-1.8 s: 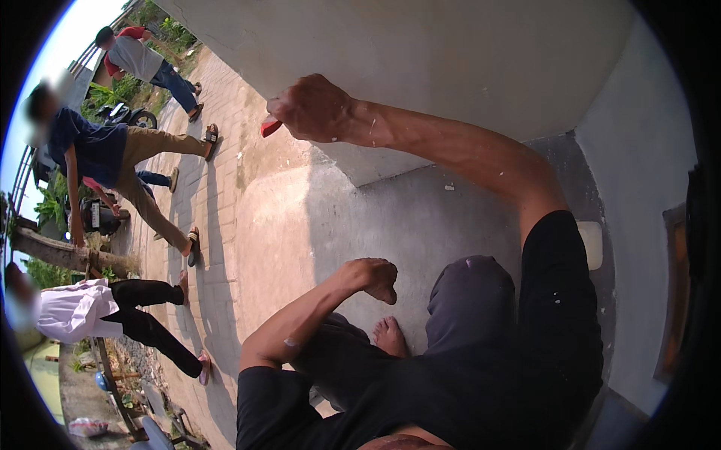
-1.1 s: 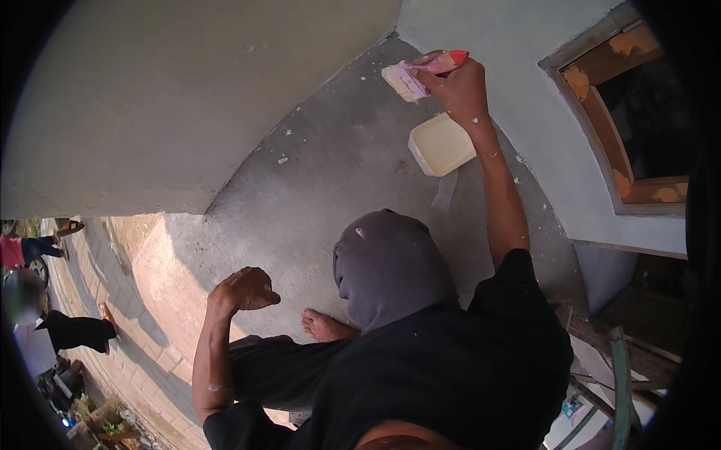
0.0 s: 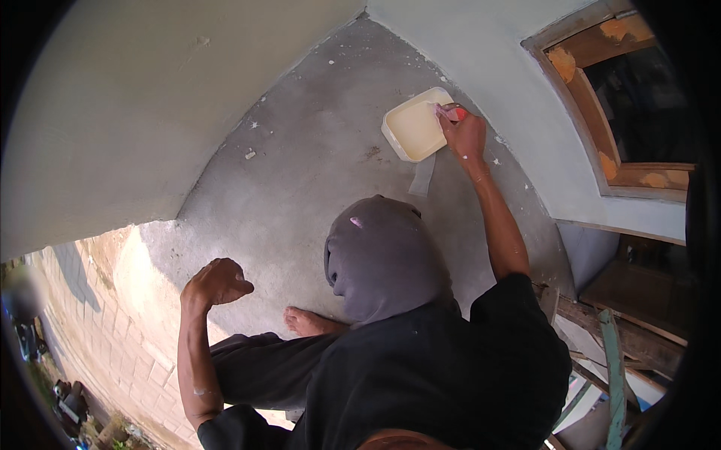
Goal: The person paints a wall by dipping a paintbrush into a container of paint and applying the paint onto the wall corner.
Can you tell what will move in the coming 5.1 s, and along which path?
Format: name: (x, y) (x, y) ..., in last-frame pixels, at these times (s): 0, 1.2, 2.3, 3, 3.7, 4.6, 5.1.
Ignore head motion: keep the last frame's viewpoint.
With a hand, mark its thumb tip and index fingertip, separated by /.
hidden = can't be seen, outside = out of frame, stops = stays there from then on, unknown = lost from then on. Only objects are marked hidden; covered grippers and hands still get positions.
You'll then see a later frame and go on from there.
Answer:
paintbrush with pink and red handle: (446, 111) (425, 119) (151, 208) (144, 205) (183, 204) (202, 203) hidden
left hand: (246, 289)/(236, 287) (239, 282)/(233, 283) (240, 309)/(233, 311) (241, 315)/(246, 314) (242, 320)/(241, 320) (244, 317)/(241, 319) (247, 307)/(249, 310)
right hand: (440, 113)/(446, 111) (418, 117)/(421, 115) (158, 200)/(144, 206) (156, 210)/(138, 209) (184, 204)/(174, 204) (206, 209)/(200, 207) (21, 230)/(18, 236)

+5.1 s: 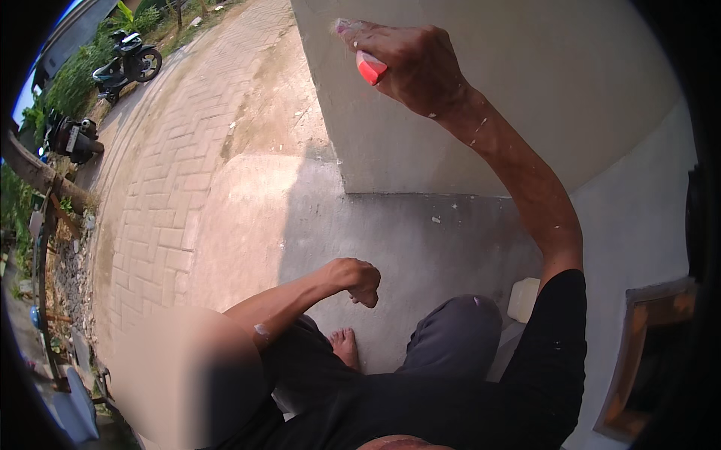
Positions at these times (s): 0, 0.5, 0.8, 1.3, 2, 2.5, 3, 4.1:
paintbrush with pink and red handle: (358, 49) (367, 185) (371, 205) (379, 95) (371, 208) (383, 17) (568, 265) (559, 304)
left hand: (363, 298)/(353, 300) (351, 301)/(340, 292) (351, 302)/(340, 288) (357, 298)/(345, 285) (355, 302)/(342, 286) (362, 295)/(350, 282) (360, 285)/(354, 278) (369, 282)/(359, 275)
right hand: (366, 61)/(366, 59) (364, 196)/(361, 186) (371, 208)/(370, 207) (380, 111)/(377, 101) (368, 211)/(371, 212) (388, 22)/(386, 17) (567, 261)/(570, 263) (555, 305)/(560, 304)

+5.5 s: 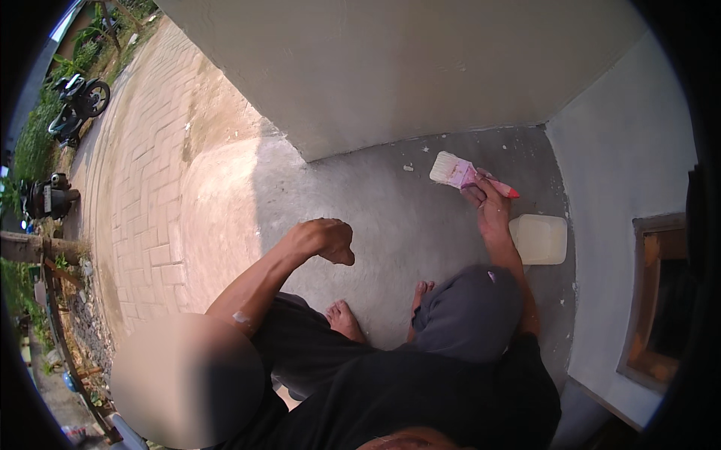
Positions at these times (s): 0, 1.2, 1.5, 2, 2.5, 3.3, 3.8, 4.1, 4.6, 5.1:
paintbrush with pink and red handle: (471, 177) (359, 150) (340, 138) (344, 57) (359, 175) (342, 143) (340, 145) (305, 23) (339, 133) (341, 152)
left hand: (340, 256)/(324, 242) (335, 267)/(324, 268) (335, 268)/(326, 269) (330, 269)/(326, 273) (326, 274)/(307, 265) (327, 273)/(310, 264) (326, 272)/(318, 276) (329, 267)/(325, 272) (327, 269)/(318, 272) (326, 269)/(318, 271)
right hand: (480, 178)/(479, 171) (359, 153)/(358, 147) (346, 142)/(340, 135) (327, 46)/(309, 30) (363, 178)/(356, 171) (349, 153)/(338, 140) (346, 145)/(338, 138) (315, 19)/(292, 8) (341, 141)/(333, 129) (346, 153)/(341, 149)

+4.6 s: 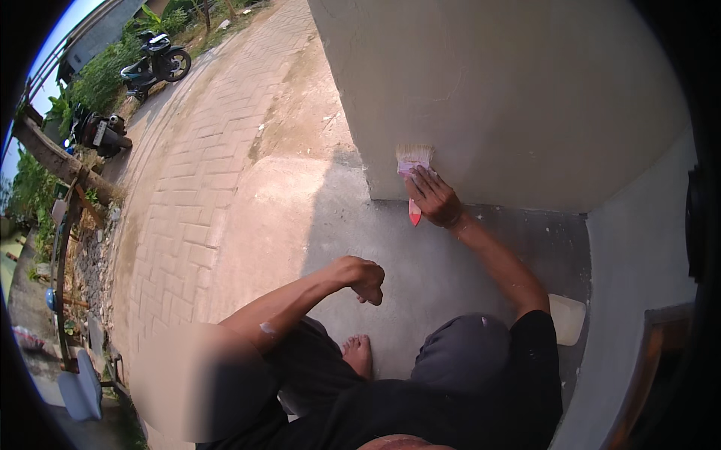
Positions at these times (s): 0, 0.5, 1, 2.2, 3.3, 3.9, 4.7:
paintbrush with pink and red handle: (415, 182) (405, 200) (440, 98) (553, 42) (563, 322) (574, 313) (564, 325)
left hand: (369, 300)/(358, 300) (368, 299)/(358, 299) (370, 298)/(358, 291) (390, 291)/(378, 291) (383, 288)/(373, 284) (381, 286)/(370, 283) (401, 288)/(391, 289)
right hand: (414, 190)/(410, 177) (410, 202)/(406, 197) (437, 82)/(432, 60) (543, 42)/(546, 28) (560, 319)/(561, 321) (572, 314)/(575, 315) (569, 317)/(567, 320)

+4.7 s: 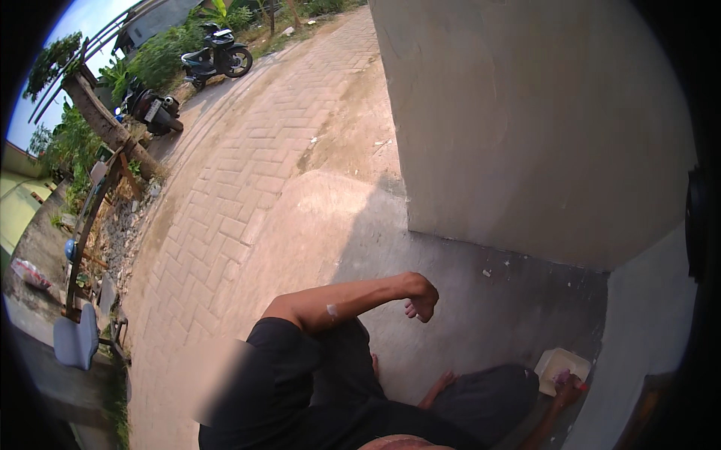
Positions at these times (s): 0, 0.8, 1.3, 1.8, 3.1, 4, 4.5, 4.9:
paintbrush with pink and red handle: (567, 380) (565, 372) (584, 374) (565, 384) (549, 310) (504, 193) (459, 257) (480, 206)
left hand: (420, 316)/(410, 316) (419, 316)/(409, 315) (420, 316)/(408, 315) (420, 314)/(409, 315) (404, 311)/(393, 305) (395, 314)/(384, 302) (387, 316)/(374, 304) (393, 316)/(382, 310)
right hand: (573, 373)/(570, 375) (558, 374)/(562, 374) (583, 370)/(582, 378) (569, 372)/(567, 376) (547, 317)/(552, 310) (506, 197)/(504, 182) (458, 260)/(457, 253) (482, 208)/(481, 198)

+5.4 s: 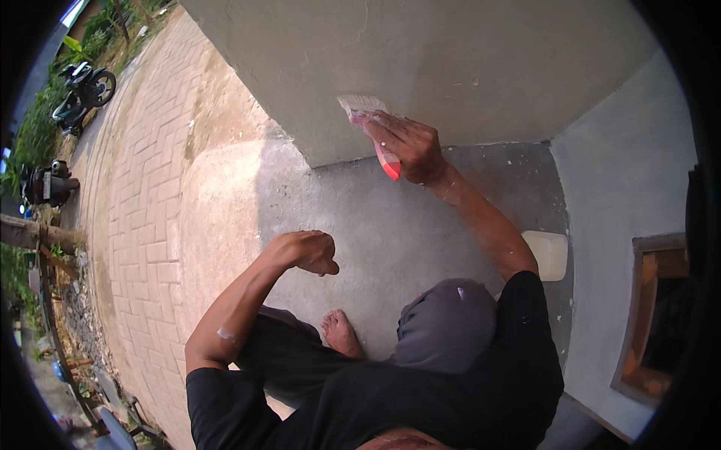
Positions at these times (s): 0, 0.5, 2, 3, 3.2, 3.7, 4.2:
paintbrush with pink and red handle: (371, 133) (355, 143) (451, 53) (423, 82) (457, 47) (388, 169) (417, 55)
right hand: (377, 136)/(369, 122) (361, 142)/(354, 135) (437, 49)/(433, 28) (423, 86)/(419, 69) (447, 43)/(447, 19) (388, 171)/(382, 164) (405, 62)/(394, 41)

